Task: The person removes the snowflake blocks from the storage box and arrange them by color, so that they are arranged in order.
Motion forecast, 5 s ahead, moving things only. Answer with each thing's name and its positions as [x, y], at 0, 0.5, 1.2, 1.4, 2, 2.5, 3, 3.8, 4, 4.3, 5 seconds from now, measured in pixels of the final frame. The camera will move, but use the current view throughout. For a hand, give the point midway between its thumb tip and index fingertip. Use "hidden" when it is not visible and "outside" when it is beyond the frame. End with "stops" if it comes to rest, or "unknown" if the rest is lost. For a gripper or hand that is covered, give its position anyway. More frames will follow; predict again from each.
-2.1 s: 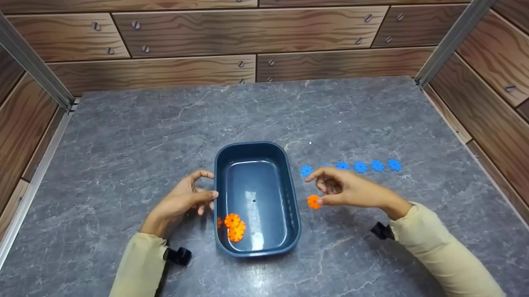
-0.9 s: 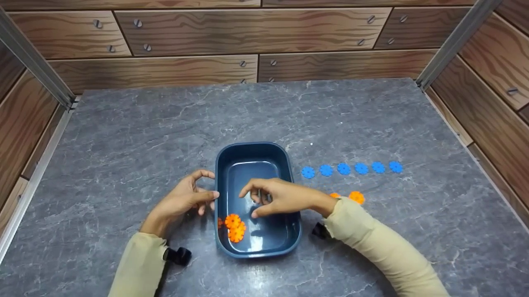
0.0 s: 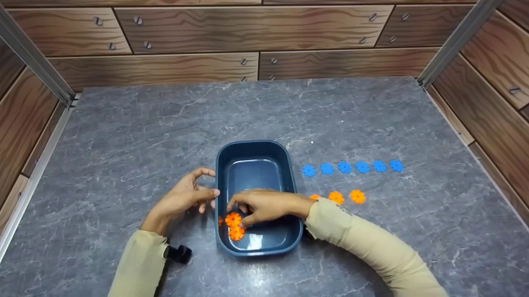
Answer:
orange snowflake block: [233, 219] [233, 219] [237, 221] [236, 218] [246, 201] [272, 188] [317, 180] [368, 177] [373, 179] [377, 184] [379, 192]
right hand: [243, 221] [243, 221] [246, 222] [246, 220] [254, 203] [280, 191] [322, 184] [372, 182] [377, 183] [380, 189] [382, 195]

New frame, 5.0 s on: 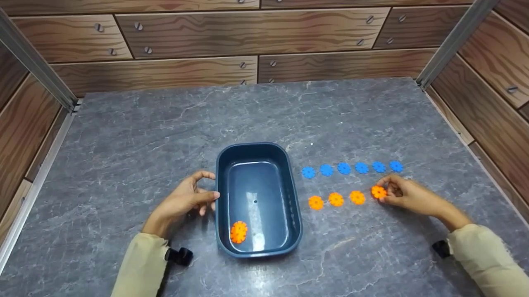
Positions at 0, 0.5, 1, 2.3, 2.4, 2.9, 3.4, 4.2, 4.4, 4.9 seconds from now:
right hand: [382, 196] [381, 197] [381, 198] [344, 193] [336, 195] [299, 198] [271, 207] [250, 228] [248, 231] [247, 235]

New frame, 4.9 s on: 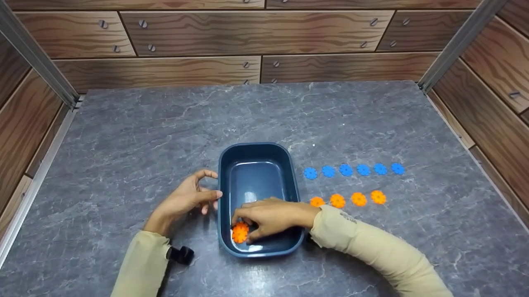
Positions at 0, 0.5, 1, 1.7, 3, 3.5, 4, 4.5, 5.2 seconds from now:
orange snowflake block: [240, 235] [240, 235] [240, 236] [242, 222] [331, 176] [367, 176] [387, 185] [397, 194] [397, 198]
right hand: [249, 235] [247, 237] [248, 237] [250, 225] [334, 181] [370, 182] [389, 190] [399, 198] [400, 201]

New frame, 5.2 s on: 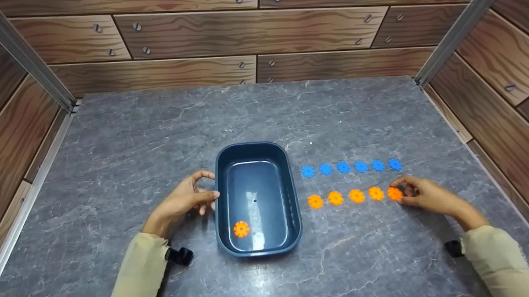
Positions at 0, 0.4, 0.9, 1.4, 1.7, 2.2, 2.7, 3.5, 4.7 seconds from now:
right hand: [398, 196] [399, 196] [381, 184] [357, 179] [337, 179] [310, 183] [280, 195] [251, 220] [249, 230]

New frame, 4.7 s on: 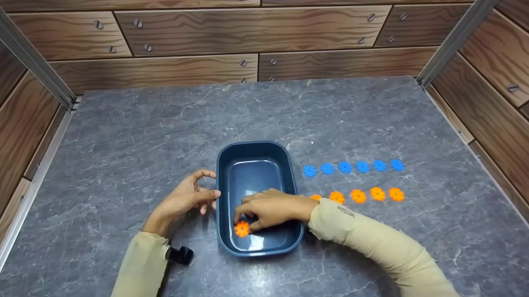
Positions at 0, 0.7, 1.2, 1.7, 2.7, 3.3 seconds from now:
orange snowflake block: [241, 229] [241, 224] [260, 198] [307, 171] [386, 165] [413, 177]
right hand: [250, 230] [251, 226] [270, 201] [314, 177] [391, 171] [417, 182]

